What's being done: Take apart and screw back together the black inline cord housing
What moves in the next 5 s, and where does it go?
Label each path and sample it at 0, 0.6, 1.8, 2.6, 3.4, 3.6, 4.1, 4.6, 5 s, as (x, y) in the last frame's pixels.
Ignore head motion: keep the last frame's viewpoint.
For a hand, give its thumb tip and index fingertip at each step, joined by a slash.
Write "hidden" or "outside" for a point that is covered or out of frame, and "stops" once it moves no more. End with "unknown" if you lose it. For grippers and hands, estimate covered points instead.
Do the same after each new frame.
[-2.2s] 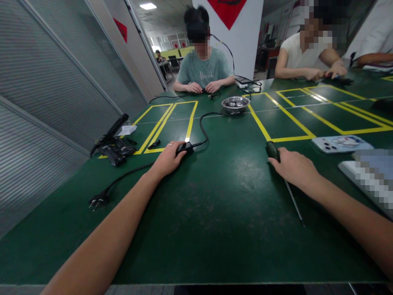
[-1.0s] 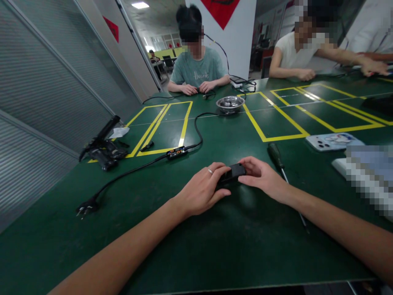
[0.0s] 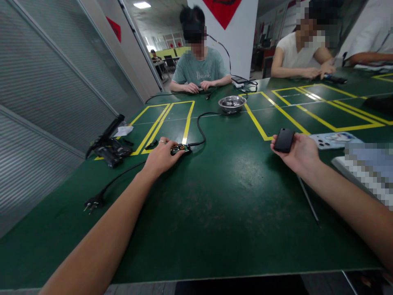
black power cord with inline circuit board: (180, 148) (173, 141) (197, 152) (229, 173) (229, 177) stops
black housing top cover: (284, 140) hidden (260, 144) stops
black housing bottom shell: (184, 152) (184, 152) (234, 166) (230, 182) stops
left hand: (184, 151)/(179, 146) (179, 143)/(171, 138) (202, 157)/(195, 149) (228, 190)/(227, 167) (225, 189)/(228, 174) (226, 189)/(228, 174) (221, 185)/(224, 173) (217, 179)/(214, 180) (217, 179)/(213, 180)
right hand: (292, 133)/(282, 130) (243, 145)/(244, 132) (238, 176)/(231, 171) (244, 172)/(237, 167) (246, 176)/(243, 175) (246, 176)/(245, 177) (246, 177)/(244, 178) (244, 177)/(244, 179) (245, 170)/(245, 170)

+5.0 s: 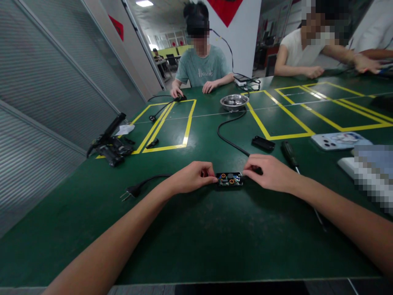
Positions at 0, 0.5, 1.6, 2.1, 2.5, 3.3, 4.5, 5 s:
green-handled screwdriver: (296, 167) (296, 167) (296, 167) (296, 167) (296, 167) (296, 167) (299, 171) (287, 147)
black housing top cover: (263, 144) (262, 146) (250, 160) (245, 164) (246, 164) (228, 175) (234, 176) (235, 176)
black housing bottom shell: (230, 184) (230, 186) (230, 185) (229, 184) (229, 184) (228, 183) (236, 183) (238, 184)
left hand: (218, 180)/(214, 181) (218, 180)/(214, 180) (218, 180)/(214, 181) (219, 180)/(214, 180) (218, 180)/(214, 180) (213, 182)/(214, 183) (234, 189)/(240, 168) (237, 189)/(242, 177)
right hand: (247, 171)/(247, 171) (262, 152)/(264, 145) (255, 158)/(250, 143) (247, 170)/(239, 151) (247, 171)/(238, 151) (239, 185)/(227, 171) (274, 154)/(286, 153) (280, 129)/(279, 140)

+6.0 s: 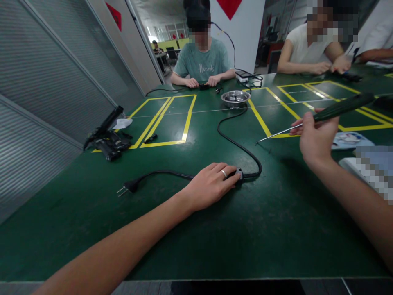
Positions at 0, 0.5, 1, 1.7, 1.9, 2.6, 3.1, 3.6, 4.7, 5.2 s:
green-handled screwdriver: (310, 120) (299, 129) (291, 132) (291, 133) (291, 134) (291, 134) (292, 134) (297, 135) (295, 134) (291, 133)
right hand: (307, 116)/(318, 111) (304, 116)/(302, 121) (296, 120)/(293, 124) (294, 121)/(291, 126) (294, 121)/(291, 126) (295, 121)/(293, 126) (305, 119)/(294, 121) (303, 120)/(297, 125) (302, 118)/(297, 127) (304, 119)/(297, 122)

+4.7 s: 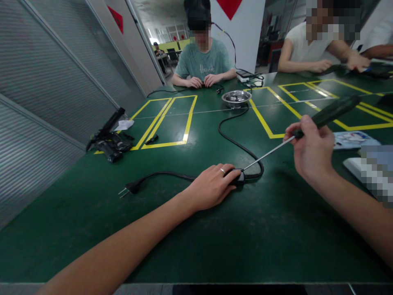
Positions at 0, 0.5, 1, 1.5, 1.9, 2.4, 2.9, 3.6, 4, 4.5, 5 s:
green-handled screwdriver: (298, 134) (294, 133) (294, 132) (336, 119) (329, 120) (331, 122) (283, 141) (281, 142) (283, 141) (283, 141) (280, 143)
left hand: (236, 187)/(242, 173) (235, 185)/(242, 172) (235, 185)/(242, 172) (230, 187)/(230, 169) (226, 185)/(223, 169) (229, 183)/(228, 166) (229, 183)/(227, 167) (229, 183)/(227, 167) (222, 173)/(222, 174) (218, 176)/(223, 173) (217, 173)/(223, 173)
right hand: (305, 117)/(300, 126) (308, 118)/(300, 121) (302, 123)/(302, 124) (346, 106)/(342, 108) (333, 111)/(336, 106) (347, 110)/(339, 107) (296, 130)/(285, 131) (294, 131)/(282, 131) (297, 131)/(285, 130) (295, 131)/(285, 131) (283, 136)/(280, 138)

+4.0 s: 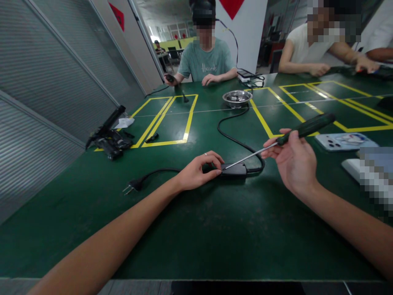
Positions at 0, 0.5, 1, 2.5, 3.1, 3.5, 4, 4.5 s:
right hand: (296, 131)/(284, 131) (294, 131)/(284, 131) (282, 136)/(279, 138) (281, 136)/(281, 137) (278, 137)/(275, 138) (284, 141)/(282, 129) (286, 136)/(284, 134) (280, 138)/(282, 139)

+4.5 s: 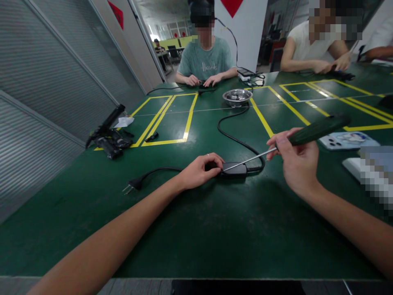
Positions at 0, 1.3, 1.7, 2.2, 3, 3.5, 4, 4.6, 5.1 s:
green-handled screwdriver: (281, 146) (278, 143) (278, 142) (275, 159) (279, 163) (284, 164) (284, 161) stops
black power cord with inline circuit board: (233, 170) (234, 170) (233, 170) (233, 170) (178, 146) (177, 146) (177, 146) (176, 144) (188, 151)
black housing top cover: (233, 168) (234, 168) (233, 168) (234, 168) (181, 144) (179, 139) (229, 168) (250, 152) (265, 143)
black housing bottom shell: (233, 175) (234, 175) (233, 175) (234, 175) (182, 149) (180, 150) (180, 150) (181, 148) (191, 157)
left hand: (220, 170)/(222, 171) (220, 170)/(222, 172) (220, 170)/(221, 171) (234, 183)/(235, 162) (185, 150)/(181, 143) (186, 143)/(179, 136) (232, 173)/(227, 163) (189, 145)/(182, 143) (195, 157)/(193, 150)
right hand: (281, 137)/(282, 137) (284, 135)/(281, 133) (286, 130)/(275, 129) (262, 142)/(265, 134) (265, 151)/(270, 147) (272, 148)/(284, 148) (235, 178)/(229, 160) (259, 145)/(255, 149) (273, 133)/(268, 139)

